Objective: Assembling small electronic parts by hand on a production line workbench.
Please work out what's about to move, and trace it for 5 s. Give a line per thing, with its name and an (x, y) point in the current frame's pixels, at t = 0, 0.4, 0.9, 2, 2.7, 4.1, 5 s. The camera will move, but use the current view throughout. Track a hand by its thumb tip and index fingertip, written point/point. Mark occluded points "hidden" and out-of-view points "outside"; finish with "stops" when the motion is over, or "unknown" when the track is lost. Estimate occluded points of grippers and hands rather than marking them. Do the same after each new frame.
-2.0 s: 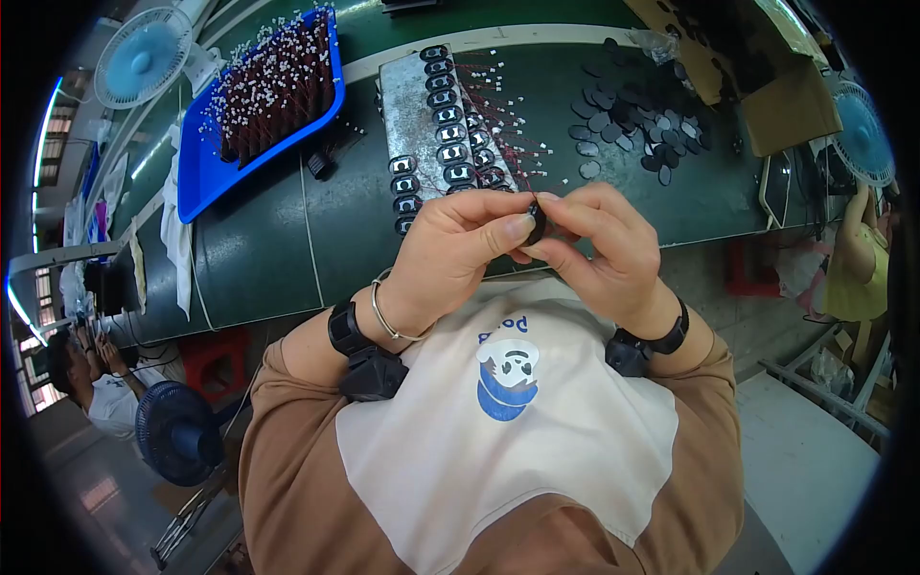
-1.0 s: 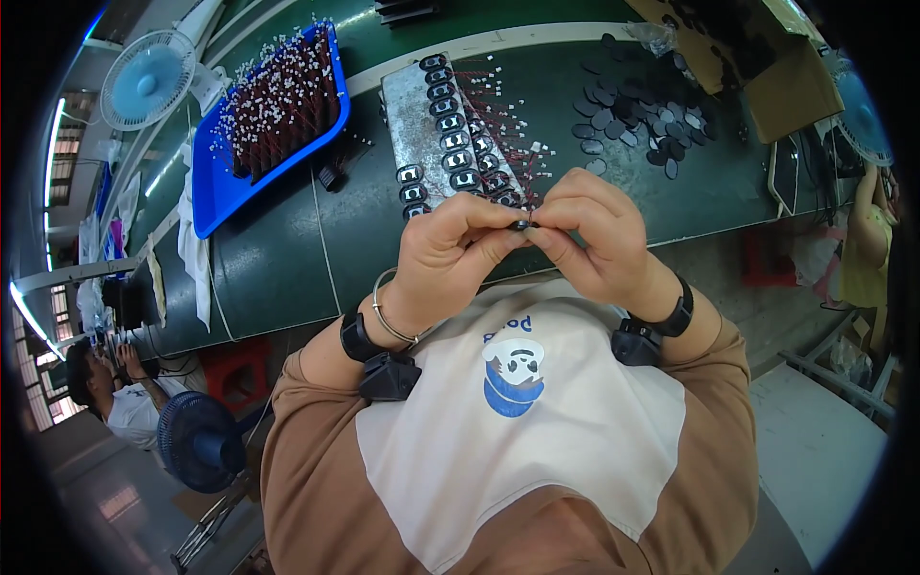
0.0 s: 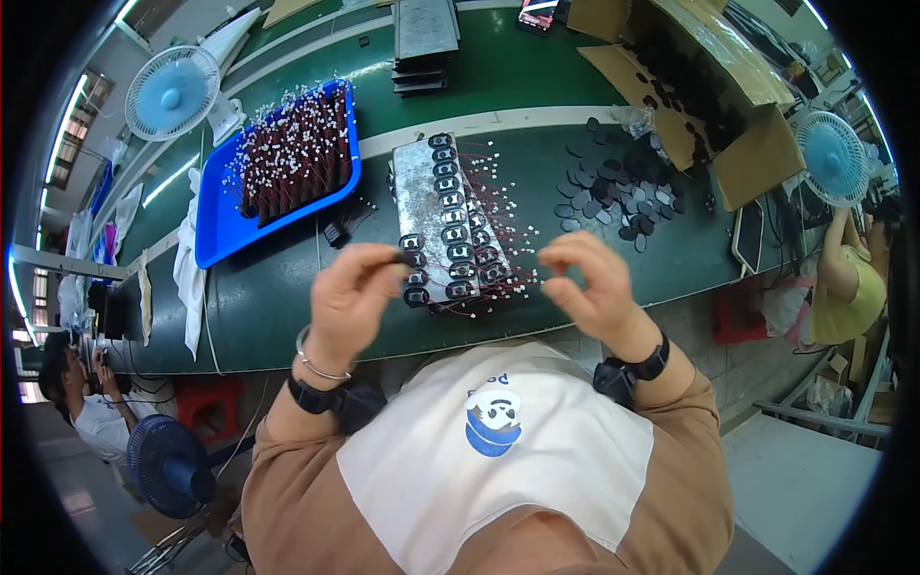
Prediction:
small black oval speaker with wires: (407, 257) (356, 253) (332, 231) hidden hidden hidden hidden
small black oval speaker with wires: (413, 241) (413, 241) (413, 241) (467, 281) (500, 303) (511, 309) (486, 343)
left hand: (398, 272)/(396, 256) (354, 258)/(347, 255) (362, 247)/(353, 240) (474, 287)/(481, 266) (502, 305)/(514, 289) (511, 306)/(518, 289) (478, 347)/(500, 329)
right hand: (540, 286)/(548, 267) (605, 255)/(607, 257) (601, 249)/(605, 253) (511, 350)/(528, 277) (532, 311)/(528, 302) (541, 327)/(542, 299) (607, 217)/(611, 193)

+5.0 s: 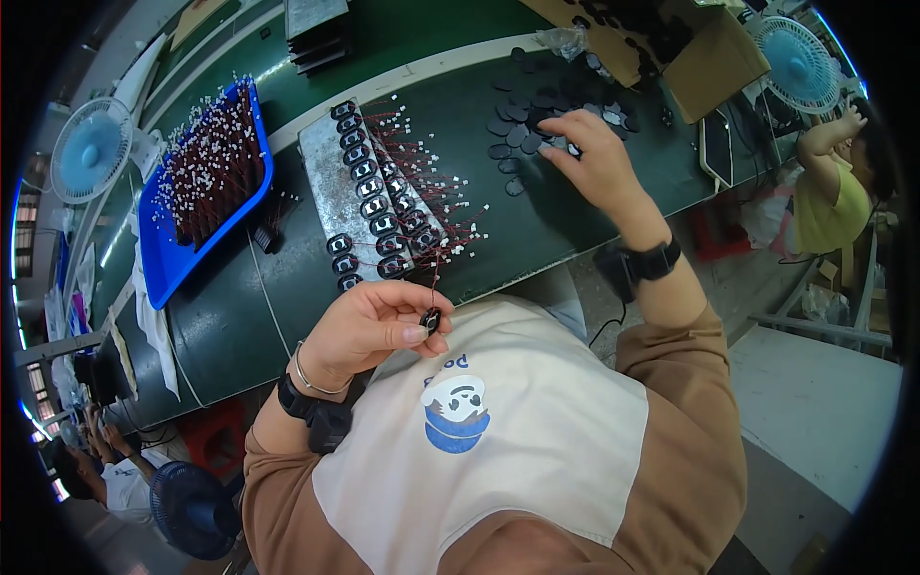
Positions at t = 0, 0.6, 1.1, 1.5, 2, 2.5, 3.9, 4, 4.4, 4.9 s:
small black oval speaker with wires: (430, 321) (422, 320) (426, 317) (419, 317) (452, 275) (443, 276) (437, 257) (438, 258) (439, 259) (428, 262)
black oval pad: hidden hidden hidden (543, 167) (480, 246) (466, 250) (442, 254) (442, 255) (443, 257) (432, 261)
left hand: (419, 329)/(444, 301) (409, 326)/(434, 303) (414, 326)/(437, 301) (408, 326)/(430, 299) (447, 289)/(465, 247) (436, 291)/(452, 247) (417, 252)/(440, 235) (417, 254)/(439, 237) (424, 259)/(445, 239) (418, 274)/(421, 253)
right hand: (547, 151)/(547, 124) (532, 160)/(540, 150) (554, 173)/(540, 151) (556, 180)/(539, 159) (494, 264)/(483, 224) (478, 272)/(463, 222) (455, 276)/(438, 234) (457, 272)/(439, 238) (455, 278)/(440, 235) (447, 273)/(445, 245)

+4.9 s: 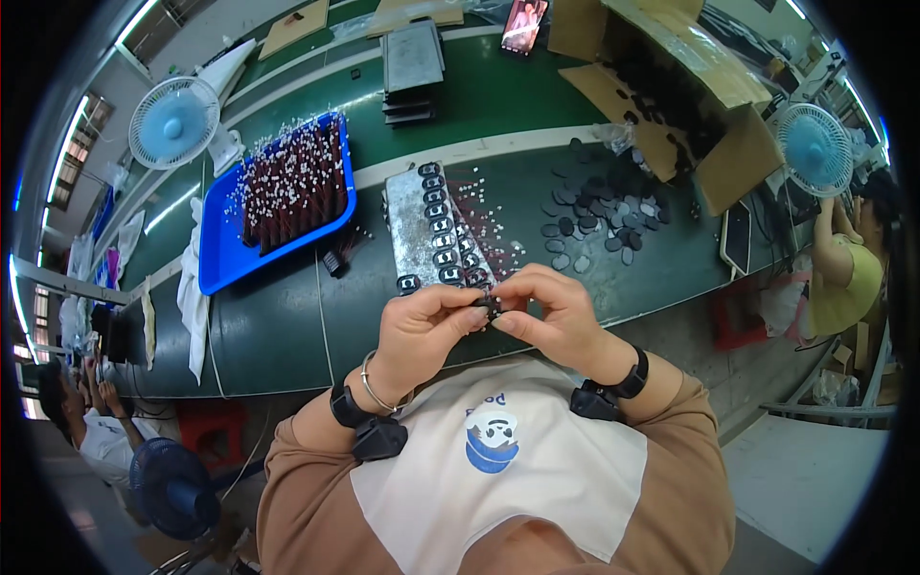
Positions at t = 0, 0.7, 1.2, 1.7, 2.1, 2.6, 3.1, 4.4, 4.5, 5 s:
small black oval speaker with wires: (487, 306) (481, 314) (429, 293) (344, 281) (325, 267) hidden hidden hidden hidden hidden
small black oval speaker with wires: (408, 283) (408, 283) (408, 283) (408, 283) (408, 283) (406, 281) (424, 300) (490, 332) stops
left hand: (476, 315)/(482, 298) (482, 326)/(479, 318) (429, 306)/(424, 295) (342, 292)/(337, 285) (339, 271)/(335, 263) (415, 290)/(419, 274) (425, 300)/(429, 283) (492, 336)/(497, 322) (493, 335)/(499, 324) (494, 333)/(499, 310)
right hand: (501, 318)/(504, 294) (481, 318)/(498, 310) (493, 309)/(502, 284) (578, 288)/(582, 288) (580, 285)/(584, 284) unknown

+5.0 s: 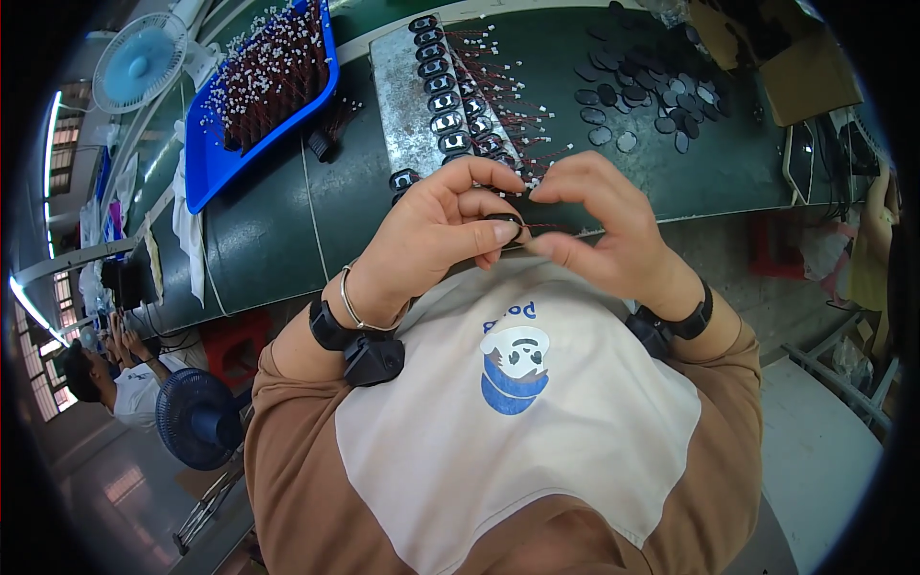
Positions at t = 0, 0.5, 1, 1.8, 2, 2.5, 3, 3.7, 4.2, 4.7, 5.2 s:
small black oval speaker with wires: (503, 226) (495, 269) (476, 272) (462, 269) (465, 268) (461, 267) (464, 266) (504, 205) (519, 194) stops
black oval pad: hidden hidden hidden hidden hidden hidden (626, 157) (525, 202) (526, 193) stops
left hand: (508, 225)/(516, 194) (485, 263)/(505, 242) (463, 276)/(497, 229) (446, 272)/(474, 235) (449, 272)/(474, 237) (445, 271)/(464, 236) (448, 268)/(469, 232) (480, 200)/(519, 180) (496, 187)/(523, 173) (504, 187)/(529, 174) (514, 200)/(529, 177)
right hand: (540, 228)/(543, 202) (524, 276)/(522, 242) (603, 155)/(595, 133) (640, 143)/(649, 128) (628, 146)/(643, 130) (617, 153)/(631, 139) (631, 180)/(626, 146) (539, 233)/(524, 173) (541, 219)/(528, 167) (541, 221)/(530, 167) (529, 207)/(525, 169)

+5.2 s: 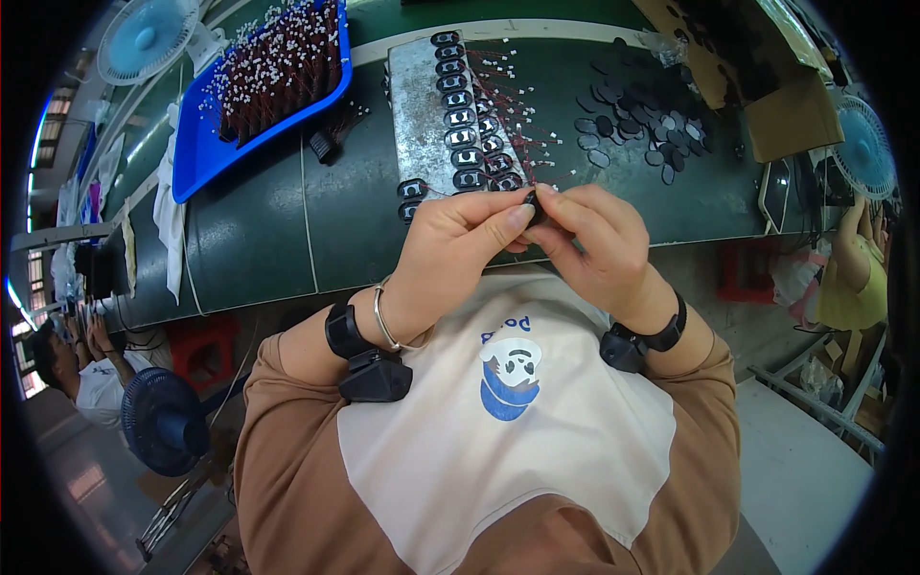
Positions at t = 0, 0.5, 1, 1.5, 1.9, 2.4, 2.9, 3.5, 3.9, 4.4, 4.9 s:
small black oval speaker with wires: (530, 210) (506, 216) (501, 222) (351, 160) (316, 152) hidden hidden hidden hidden hidden hidden
small black oval speaker with wires: (410, 211) (410, 211) (410, 211) (410, 211) (410, 211) (417, 214) (411, 245) (508, 245) (512, 251) (513, 249) (526, 246)
left hand: (525, 218)/(538, 197) (492, 228)/(500, 204) (484, 237)/(481, 218) (343, 176)/(340, 162) (324, 163)/(318, 149) (425, 222)/(407, 183) (419, 253)/(425, 229) (509, 250)/(521, 230) (512, 254)/(521, 239) (516, 251)/(523, 237) (522, 244)/(523, 228)
right hand: (536, 225)/(541, 190) (513, 238)/(522, 202) (503, 237)/(515, 225) (546, 202)/(551, 173) (596, 197)/(596, 192) (591, 212)/(593, 206) (580, 249)/(589, 216) (544, 260)/(546, 248) (546, 257)/(548, 248) (542, 265)/(544, 256) (540, 272)/(543, 239)

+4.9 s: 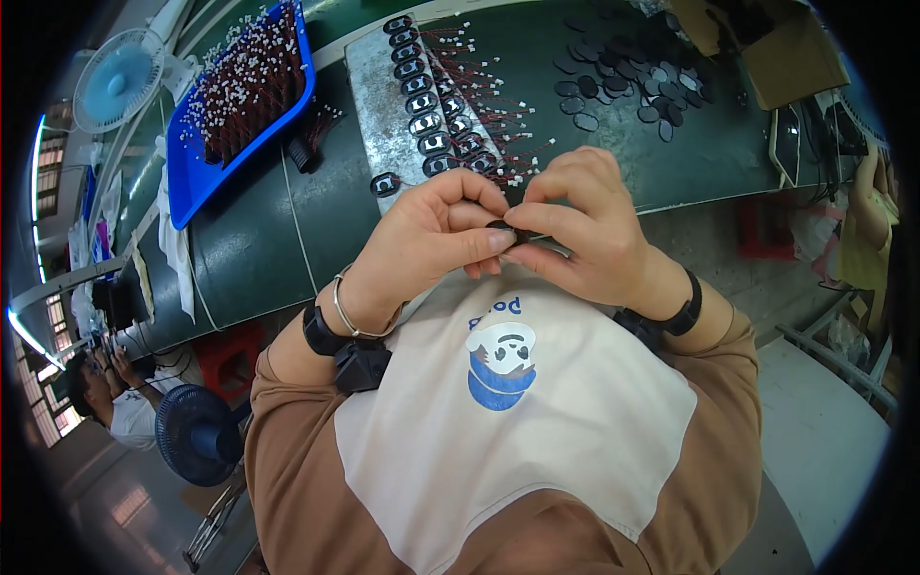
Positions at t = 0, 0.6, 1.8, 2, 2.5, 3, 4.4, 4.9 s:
small black oval speaker with wires: (502, 231) (490, 280) (453, 261) (456, 263) (464, 246) (504, 244) (494, 194) (494, 195)
black oval pad: hidden hidden hidden (599, 136) (593, 141) (524, 206) (494, 193) (494, 194)
left hand: (501, 228)/(503, 210) (475, 277)/(489, 262) (437, 263)/(456, 231) (442, 266)/(465, 233) (444, 248)/(476, 217) (479, 250)/(513, 214) (466, 188)/(494, 173) (468, 191)/(491, 171)
right hand: (526, 254)/(520, 221) (541, 247)/(537, 216) (617, 146)/(610, 130) (606, 150)/(608, 125) (596, 161)/(601, 132) (533, 227)/(529, 179) (498, 220)/(496, 169) (500, 224)/(495, 169)

